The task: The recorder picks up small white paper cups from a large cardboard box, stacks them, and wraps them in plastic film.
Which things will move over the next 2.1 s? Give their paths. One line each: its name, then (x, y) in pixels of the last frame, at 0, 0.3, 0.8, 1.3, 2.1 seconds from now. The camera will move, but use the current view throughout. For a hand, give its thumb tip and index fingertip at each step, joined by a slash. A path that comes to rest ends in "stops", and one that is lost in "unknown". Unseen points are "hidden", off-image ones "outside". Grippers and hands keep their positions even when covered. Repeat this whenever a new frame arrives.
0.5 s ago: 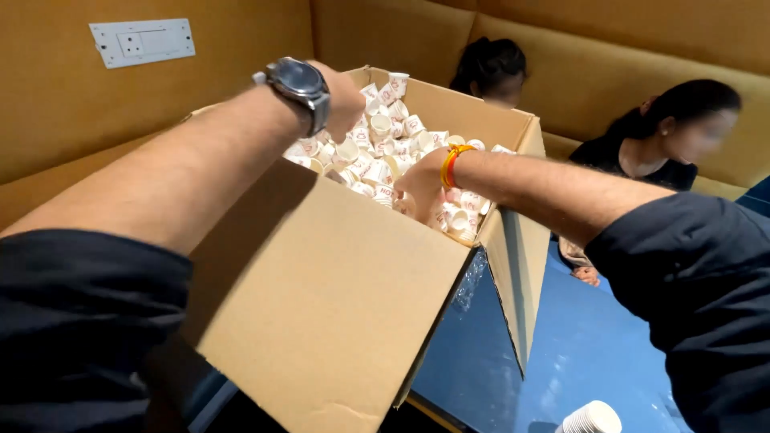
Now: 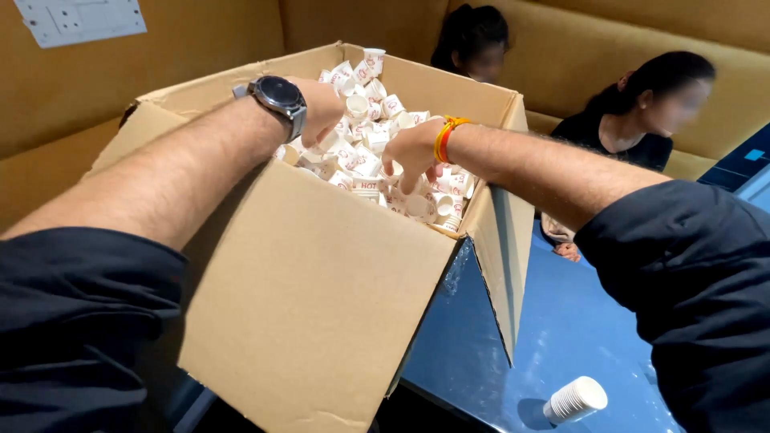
small white paper cup: hidden (325, 47) outside (622, 396) (591, 403)
small white paper cup: (391, 172) (397, 145) (628, 318) (617, 407) hidden
left hand: (300, 143)/(311, 137) (317, 63)/(320, 59) outside (622, 417)/(618, 393) (593, 418)/(594, 389)
right hand: (406, 187)/(386, 163) (411, 166)/(397, 140) (607, 354)/(632, 288) outside/(612, 404) outside/(644, 397)

